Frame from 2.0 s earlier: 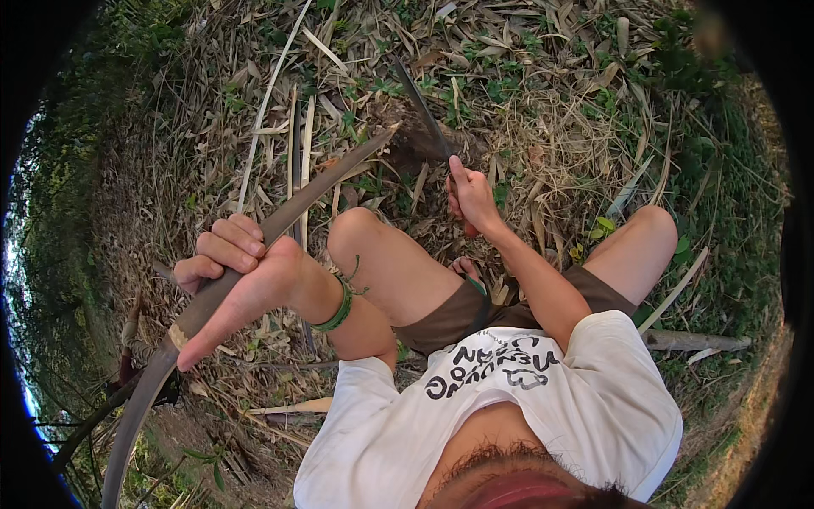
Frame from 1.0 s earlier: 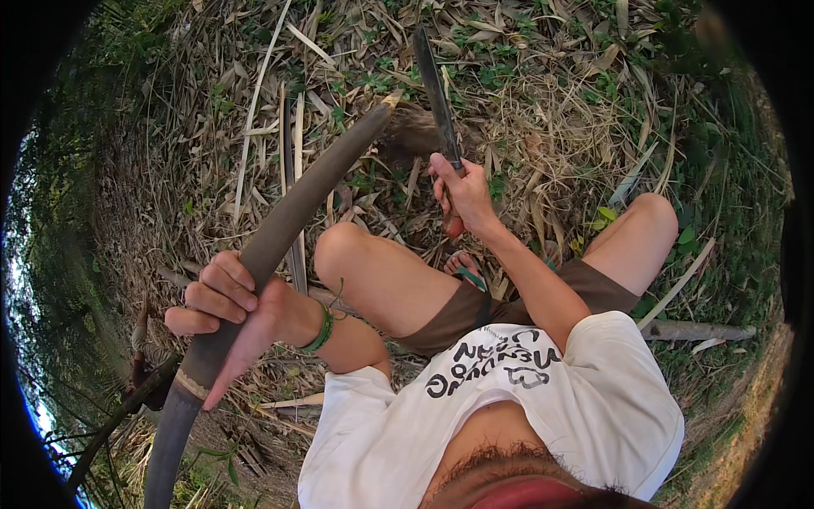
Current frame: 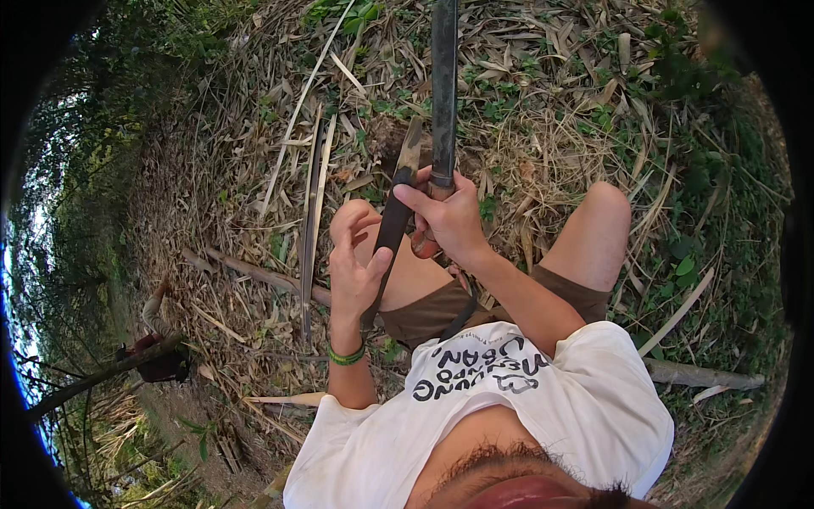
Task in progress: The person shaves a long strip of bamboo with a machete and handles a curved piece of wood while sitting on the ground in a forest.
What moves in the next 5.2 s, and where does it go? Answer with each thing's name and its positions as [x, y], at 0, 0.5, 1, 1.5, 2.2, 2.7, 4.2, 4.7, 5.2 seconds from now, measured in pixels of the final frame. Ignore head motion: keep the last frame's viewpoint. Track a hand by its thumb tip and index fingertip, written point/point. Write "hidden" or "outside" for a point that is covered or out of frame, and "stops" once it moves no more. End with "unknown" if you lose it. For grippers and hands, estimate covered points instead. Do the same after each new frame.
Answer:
steel machete: [444, 108] [435, 92] [445, 118] [523, 48] [589, 17] [416, 145] [441, 109] [433, 147] [478, 98]
long pointed bamboo strip: [382, 261] [411, 270] [436, 275] [419, 276] [431, 303] [431, 294] [421, 281] [435, 285] [442, 271]
left hand: [385, 240]/[379, 223] [430, 189]/[440, 213] [470, 198]/[456, 195] [458, 193]/[435, 206] [454, 235]/[442, 234] [458, 224]/[443, 214] [448, 225]/[422, 233] [459, 227]/[441, 228] [470, 226]/[459, 225]
right hand: [403, 188]/[414, 183] [484, 158]/[509, 158] [524, 112]/[530, 102] [558, 102]/[573, 112] [584, 56]/[591, 74] [493, 149]/[503, 139] [515, 122]/[528, 122] [500, 135]/[498, 127] [537, 133]/[548, 134]

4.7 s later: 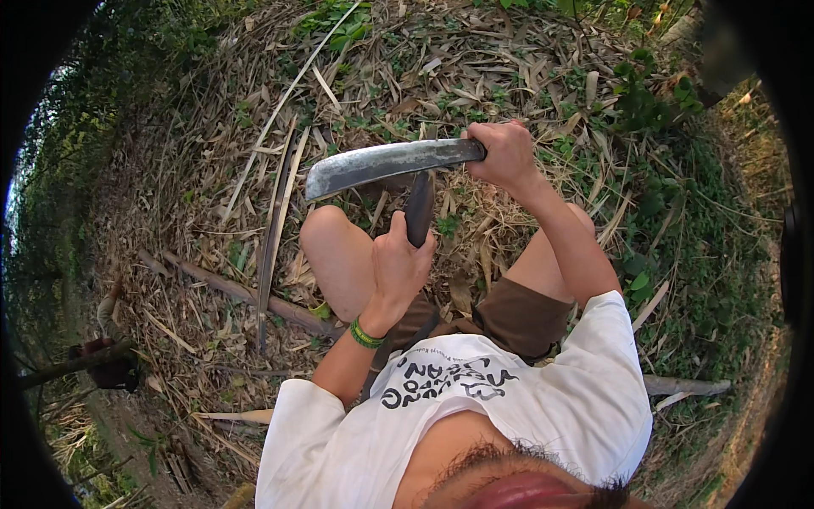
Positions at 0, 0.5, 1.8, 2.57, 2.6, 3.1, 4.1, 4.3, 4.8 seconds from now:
steel machete: [407, 157] [454, 115] [446, 123] [400, 177] [400, 177] [432, 146] [420, 150] [439, 126] [495, 90]
long pointed bamboo strip: [402, 286] [409, 273] [429, 253] [411, 263] [411, 264] [425, 259] [423, 250] [427, 247] [394, 262]
left hand: [427, 231]/[410, 231] [438, 231]/[427, 229] [463, 223]/[452, 229] [443, 191]/[449, 203] [443, 191]/[449, 202] [450, 182]/[457, 186] [451, 166]/[455, 173] [452, 172]/[459, 177] [401, 175]/[412, 202]
right hand: [470, 149]/[470, 142] [504, 149]/[514, 151] [511, 131]/[520, 134] [461, 186]/[470, 181] [461, 184]/[470, 180] [480, 151]/[484, 145] [474, 151]/[482, 148] [486, 136]/[493, 131] [519, 129]/[528, 137]

